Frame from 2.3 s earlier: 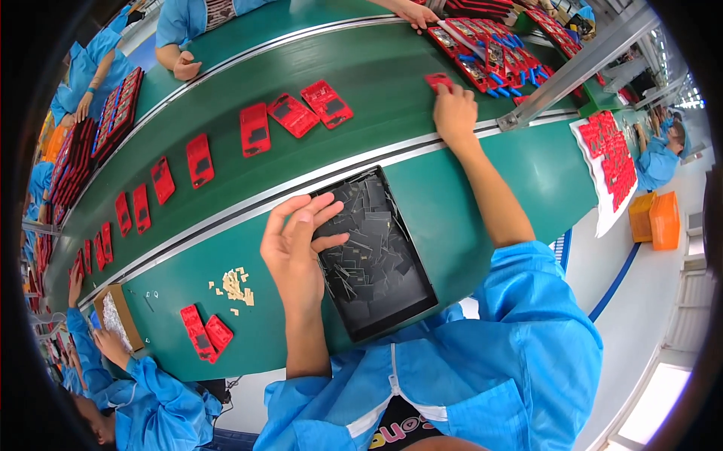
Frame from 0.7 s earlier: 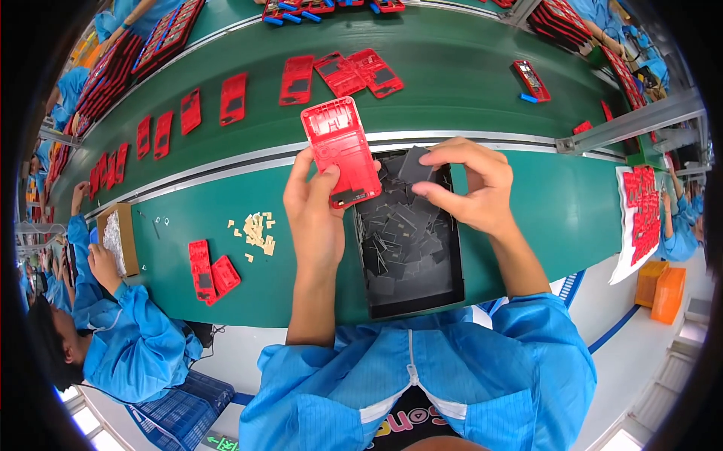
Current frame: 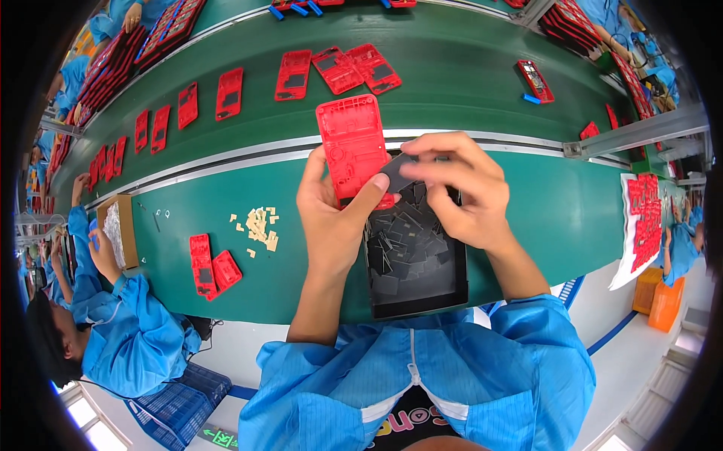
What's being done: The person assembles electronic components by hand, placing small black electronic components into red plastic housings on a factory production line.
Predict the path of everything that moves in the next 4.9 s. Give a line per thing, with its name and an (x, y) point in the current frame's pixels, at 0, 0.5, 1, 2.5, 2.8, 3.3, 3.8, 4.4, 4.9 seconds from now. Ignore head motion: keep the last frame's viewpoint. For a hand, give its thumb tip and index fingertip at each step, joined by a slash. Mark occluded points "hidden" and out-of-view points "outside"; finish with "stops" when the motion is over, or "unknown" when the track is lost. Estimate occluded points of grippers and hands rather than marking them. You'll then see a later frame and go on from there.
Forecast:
red plastic housing: (356, 150) (361, 144) (370, 144) (443, 71) (431, 56) stops
red circuit board assembly with blue battery: (535, 82) (535, 82) (535, 82) (535, 82) (523, 70) (517, 67) (514, 66) (430, 16) (424, 11)
small flat black component: (398, 173) (405, 160) (394, 164) (451, 77) (438, 61) stops
left hand: (384, 176)/(355, 140) (361, 165)/(352, 136) (367, 173)/(356, 141) (374, 161)/(361, 138) (359, 160)/(354, 139) (355, 160)/(356, 144) (354, 159)/(358, 145) (343, 155)/(351, 144) (322, 157)/(335, 147)
right hand: (426, 182)/(414, 164) (425, 162)/(421, 151) (413, 172)/(410, 157) (424, 82)/(424, 87) (508, 82)/(510, 77) (497, 91)/(498, 84) (498, 83)/(505, 72) (401, 37)/(418, 26) (539, 94)/(551, 86)

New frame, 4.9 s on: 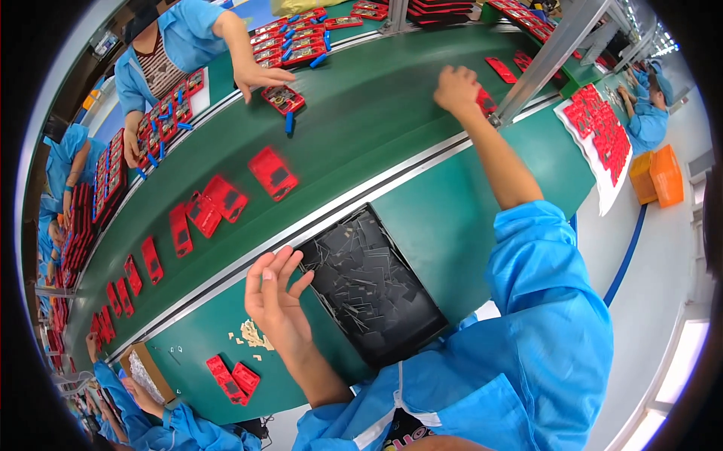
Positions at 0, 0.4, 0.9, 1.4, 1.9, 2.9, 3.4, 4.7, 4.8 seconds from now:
red plastic housing: (483, 101) (405, 108) (317, 264) (309, 161) (283, 174) stops
red plastic housing: (502, 70) (502, 70) (502, 70) (502, 70) (497, 71) (271, 291) (255, 293) (253, 279) (254, 279)
left hand: (264, 269)/(272, 253) (294, 262)/(302, 245) (299, 262)/(294, 246) (270, 256)/(276, 250) (276, 248)/(285, 250) (286, 254)/(296, 242) (286, 262)/(286, 238) (297, 259)/(280, 236) (297, 259)/(280, 235)
right hand: (441, 89)/(449, 74) (408, 116)/(418, 83) (344, 265)/(297, 206) (319, 150)/(336, 127) (477, 75)/(497, 68) (357, 230)/(337, 221) (359, 237)/(342, 228) (319, 236)/(313, 223) (320, 238)/(314, 227)

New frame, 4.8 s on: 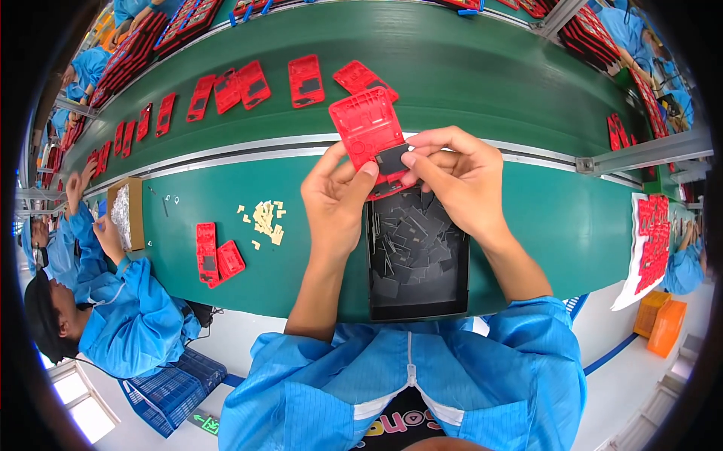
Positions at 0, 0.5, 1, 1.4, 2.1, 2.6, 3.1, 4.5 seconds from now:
red plastic housing: (373, 140) (371, 141) (367, 140) (358, 148) (349, 170) (411, 83) (379, 74) (379, 74)
small flat black component: (393, 159) (392, 160) (390, 161) (383, 164) (406, 110) (416, 88) (385, 79) (385, 79)
left hand: (372, 166)/(365, 133) (372, 168)/(364, 136) (370, 169)/(364, 138) (372, 167)/(363, 142) (376, 172)/(373, 152) (367, 159)/(352, 138) (354, 158)/(364, 169) (313, 139)/(321, 148)
right hand: (410, 158)/(409, 143) (407, 163)/(408, 149) (407, 163)/(407, 142) (397, 175)/(393, 154) (389, 183)/(392, 184) (424, 85)/(423, 85) (545, 96)/(554, 94) (631, 182)/(630, 182)

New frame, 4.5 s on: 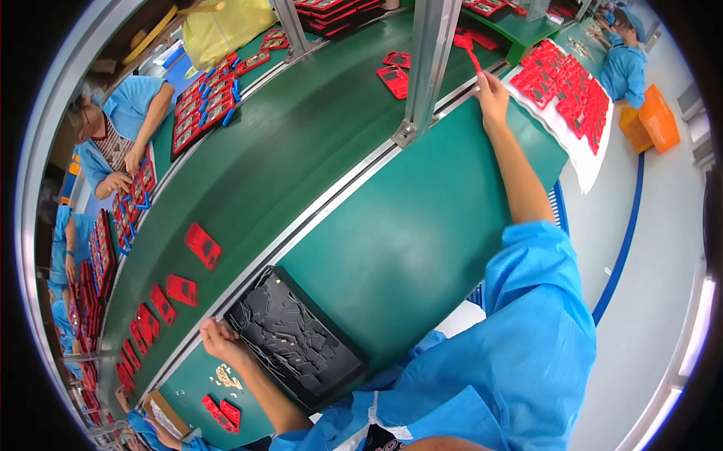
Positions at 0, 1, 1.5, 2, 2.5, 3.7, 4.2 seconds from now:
red plastic housing: (476, 62) (195, 326) (196, 324) (170, 320) (173, 324) (176, 346) (178, 352)
small flat black component: hidden hidden (207, 326) (190, 313) (189, 325) (195, 343) (195, 348)
left hand: (205, 318)/(214, 318) (191, 329)/(204, 310) (206, 327)/(203, 306) (194, 325)/(179, 305) (200, 329)/(184, 312) (201, 335)/(186, 322) (206, 338)/(193, 326)
right hand: (482, 76)/(484, 75) (271, 303)/(259, 300) (237, 319)/(217, 315) (204, 299)/(197, 291) (210, 307)/(200, 301) (217, 328)/(214, 324) (218, 335)/(214, 333)

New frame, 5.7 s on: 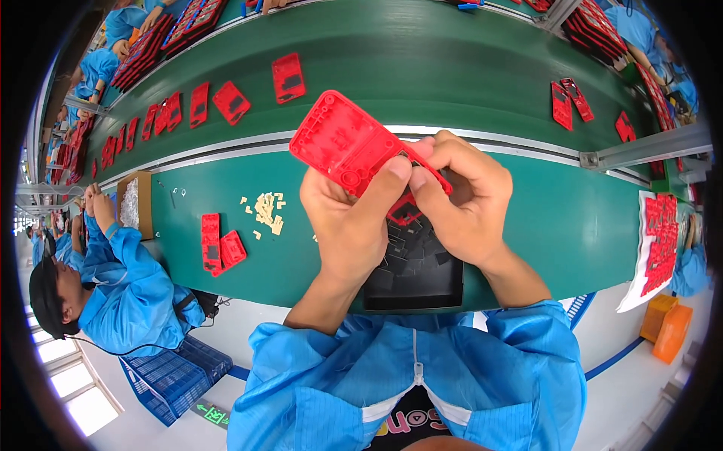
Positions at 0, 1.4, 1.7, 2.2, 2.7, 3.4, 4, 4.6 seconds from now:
red plastic housing: (364, 156) (443, 74) stops
red plastic housing: (561, 106) (561, 106) (551, 95) (470, 79) (411, 77) stops
red plastic housing: (578, 99) (578, 99) (565, 86) (501, 81) (459, 75) stops
red plastic housing: hidden hidden hidden hidden (642, 159) (627, 157) (612, 206) (358, 163)
small flat black component: (408, 167) (447, 81) stops
left hand: (391, 164)/(394, 142) (336, 137)/(339, 131) (328, 142)/(333, 143) (310, 144)/(315, 143) (297, 140)/(295, 141) (297, 136)/(300, 137) (354, 158)/(380, 159) (350, 161)/(359, 155)
right hand: (411, 178)/(418, 176) (493, 96)/(494, 95) (538, 95)/(572, 81) (521, 82)/(528, 73) (574, 179)/(575, 197) (616, 159)/(620, 162) (598, 243)/(604, 232) (456, 229)/(475, 225)

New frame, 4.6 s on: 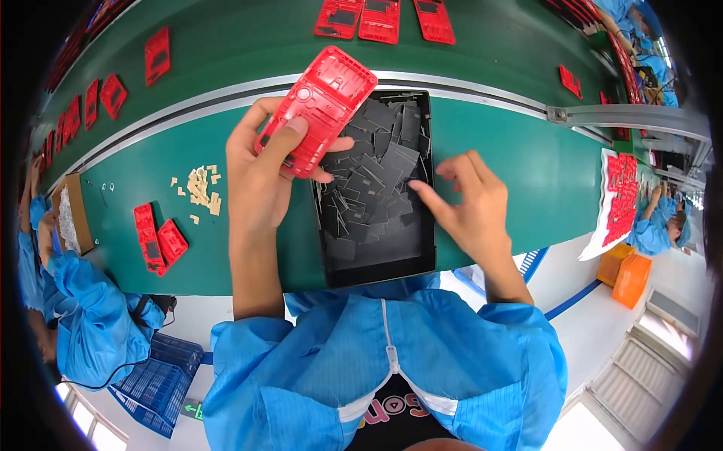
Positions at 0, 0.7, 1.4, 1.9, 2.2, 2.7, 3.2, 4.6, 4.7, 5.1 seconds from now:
red plastic housing: (317, 112) (328, 116) (349, 111) (364, 93) (369, 89) (377, 94) (380, 93) (342, 128) (344, 126) (441, 27)
small flat black component: hidden (443, 196) (426, 150) (384, 127) (378, 130) (372, 135) (376, 133) hidden hidden (435, 37)
left hand: (298, 111)/(308, 103) (294, 112)/(337, 96) (307, 118)/(346, 97) (338, 131)/(341, 99) (346, 137)/(342, 101) (345, 146)/(340, 109) (350, 144)/(346, 107) (352, 148)/(351, 127) (353, 148)/(350, 126) (317, 121)/(316, 93)
right hand: (425, 184)/(448, 179) (445, 184)/(447, 171) (422, 160)/(427, 126) (407, 136)/(409, 117) (398, 138)/(400, 122) (393, 143)/(398, 129) (393, 140)/(402, 123) (365, 164)/(374, 163) (366, 162)/(374, 162) (441, 40)/(436, 45)

